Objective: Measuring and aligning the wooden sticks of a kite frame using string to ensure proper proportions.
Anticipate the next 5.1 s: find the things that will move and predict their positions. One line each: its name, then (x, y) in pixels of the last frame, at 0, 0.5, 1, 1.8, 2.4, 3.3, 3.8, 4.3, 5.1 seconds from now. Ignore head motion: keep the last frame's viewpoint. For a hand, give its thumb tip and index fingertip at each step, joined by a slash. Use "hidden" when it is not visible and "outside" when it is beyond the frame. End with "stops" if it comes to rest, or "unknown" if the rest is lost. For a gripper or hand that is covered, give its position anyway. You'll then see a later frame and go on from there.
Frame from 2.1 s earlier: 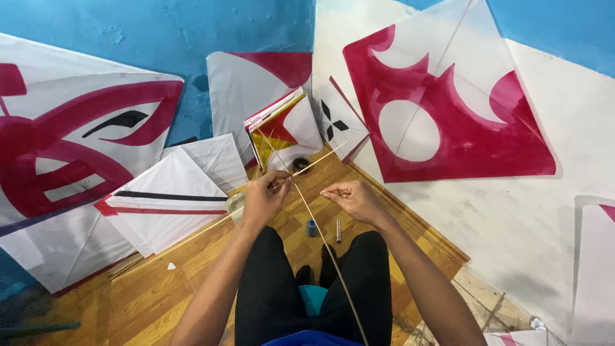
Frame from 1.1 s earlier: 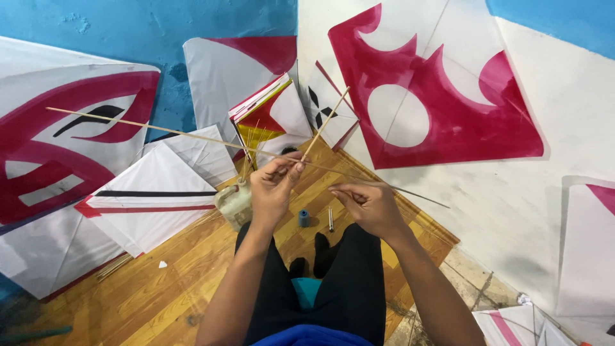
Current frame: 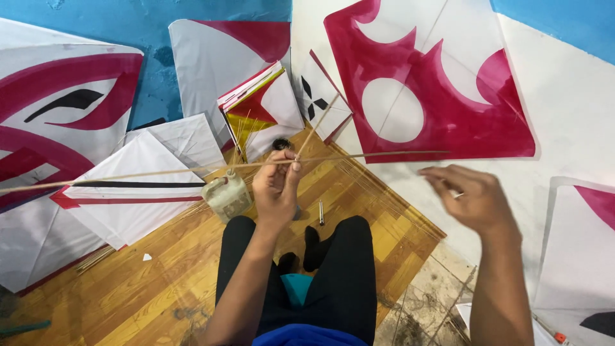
crossed bamboo kite frame: (296, 161) (290, 157) (328, 190) (324, 200) (323, 202) stops
piece of thin string: hidden hidden (330, 194) (326, 201) (323, 206) stops
left hand: (299, 166)/(299, 158) (289, 155)/(292, 150) (329, 191)/(331, 188) (324, 203)/(328, 200) (323, 207)/(326, 201) stops
right hand: (434, 179)/(425, 174) (411, 220)/(401, 206) (333, 199)/(330, 191) (320, 219)/(321, 216) (321, 209)/(345, 211) (330, 204)/(336, 198) (332, 204)/(334, 198) (330, 204)/(327, 200) (328, 208)/(322, 203)

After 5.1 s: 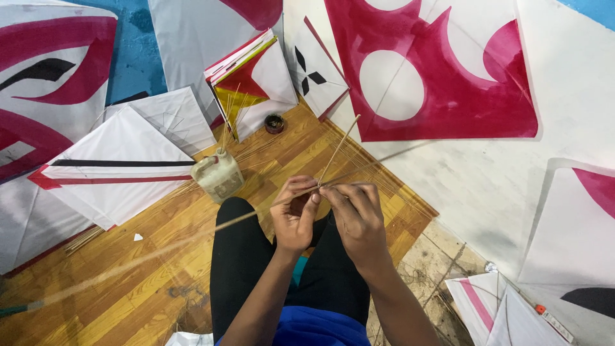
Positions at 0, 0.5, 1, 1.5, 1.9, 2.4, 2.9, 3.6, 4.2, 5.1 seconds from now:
crossed bamboo kite frame: (318, 185) (318, 187) (310, 173) (311, 171) (319, 169) (315, 162) (311, 162) (310, 157) (314, 160) (316, 164)
piece of thin string: (320, 188) (320, 191) (316, 187) (316, 188) (323, 186) (317, 184) (312, 196) (310, 196) hidden hidden
left hand: (319, 190)/(321, 184) (315, 186)/(321, 187) (308, 171)/(313, 187) (307, 170)/(312, 180) (318, 172)/(321, 175) (313, 166)/(318, 159) (309, 163)/(308, 166) (309, 165)/(314, 160) (313, 160)/(323, 162) (314, 167)/(326, 165)
right hand: (327, 191)/(320, 186) (323, 190)/(318, 188) (324, 190)/(324, 188) (322, 194)/(322, 193) (330, 193)/(328, 193) (334, 195)/(322, 192) (326, 205)/(314, 206) (323, 217)/(313, 209) (341, 181)/(323, 163) (322, 186)/(318, 190)

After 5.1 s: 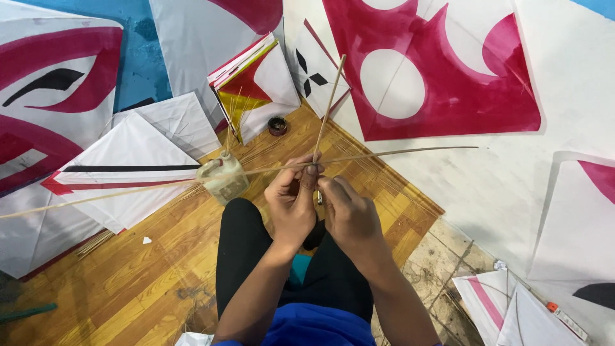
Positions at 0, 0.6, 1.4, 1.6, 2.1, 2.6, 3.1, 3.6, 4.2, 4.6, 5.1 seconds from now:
crossed bamboo kite frame: (313, 163) (274, 137) (277, 143) (279, 142) (287, 135) (298, 114) (306, 104) stops
left hand: (312, 167)/(323, 164) (275, 144)/(280, 132) (275, 145)/(281, 133) (275, 145)/(283, 134) (284, 140)/(289, 124) (295, 118)/(306, 114) (302, 108)/(313, 104) (298, 108)/(307, 96) (303, 107)/(313, 101) stops
right hand: (320, 184)/(316, 189) (308, 224)/(295, 215) (350, 204)/(338, 205) (355, 215)/(343, 211) (366, 218)/(366, 205) (405, 177)/(401, 175) (340, 109)/(331, 99) (338, 109)/(324, 105) (342, 112)/(327, 106) (327, 115)/(321, 95) (329, 116)/(319, 97)

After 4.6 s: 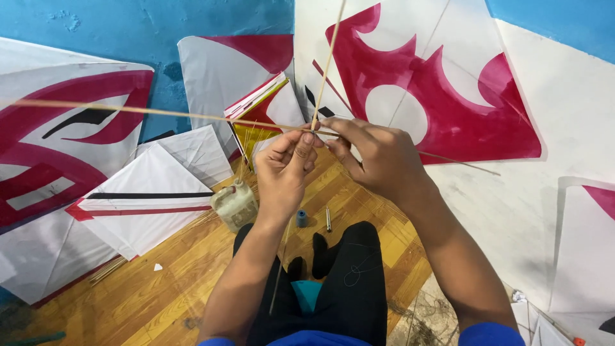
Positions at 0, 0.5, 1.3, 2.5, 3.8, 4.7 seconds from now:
crossed bamboo kite frame: (312, 132) (312, 132) (311, 131) (247, 95) (239, 71) (237, 65)
left hand: (309, 133)/(316, 131) (308, 135)/(316, 130) (308, 135)/(317, 136) (243, 90)/(251, 90) (234, 65)/(240, 61) (228, 58)/(228, 52)
right hand: (331, 140)/(326, 123) (333, 141)/(324, 125) (333, 139)/(325, 132) (296, 293)/(291, 290) (291, 317)/(287, 324) (314, 301)/(278, 276)

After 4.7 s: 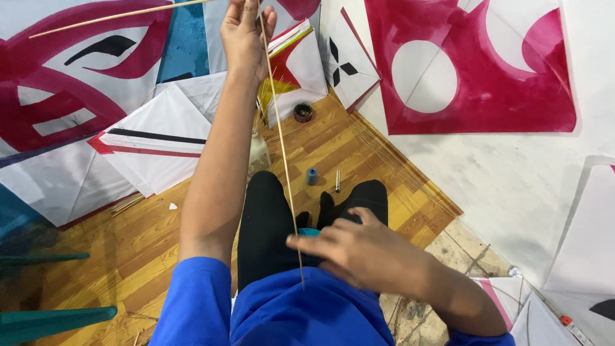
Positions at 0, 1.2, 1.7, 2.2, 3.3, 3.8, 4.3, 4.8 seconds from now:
crossed bamboo kite frame: (260, 8) (252, 69) (280, 58) (286, 52) (247, 58) (238, 55) (239, 58) (241, 52)
left hand: outside (242, 66)/(245, 60) (271, 56)/(275, 50) (252, 67)/(253, 54) (69, 80)/(57, 69) (63, 112)/(35, 86) (60, 117)/(25, 82) (80, 125)/(38, 96)
right hand: (325, 264)/(291, 237) (365, 90)/(360, 70) (400, 63)/(394, 64) (404, 64)/(396, 59) (409, 68)/(405, 61) (389, 84)/(393, 67) (400, 83)/(405, 56) (383, 100)/(389, 72)

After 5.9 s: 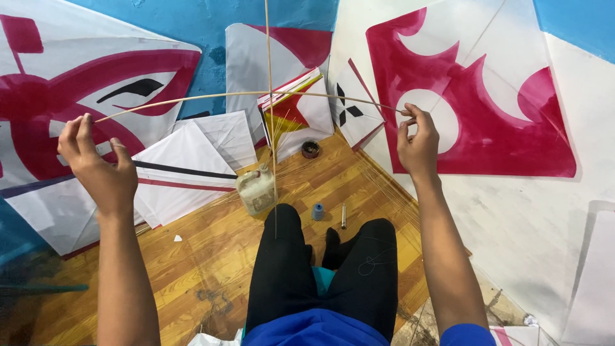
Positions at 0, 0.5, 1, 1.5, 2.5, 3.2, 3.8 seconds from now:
crossed bamboo kite frame: (271, 92) (276, 93) (275, 94) (279, 100) (279, 88) (249, 88) (268, 94)
left hand: (111, 142)/(89, 114) (133, 152)/(108, 123) (127, 147)/(102, 120) (106, 126)/(73, 111) (274, 88)/(277, 79) (244, 87)/(244, 89) (259, 92)/(259, 93)
right hand: (405, 124)/(408, 104) (396, 136)/(398, 117) (398, 128)/(398, 116) (417, 124)/(407, 116) (411, 123)/(432, 93) (305, 245)/(288, 246) (303, 241)/(292, 236)

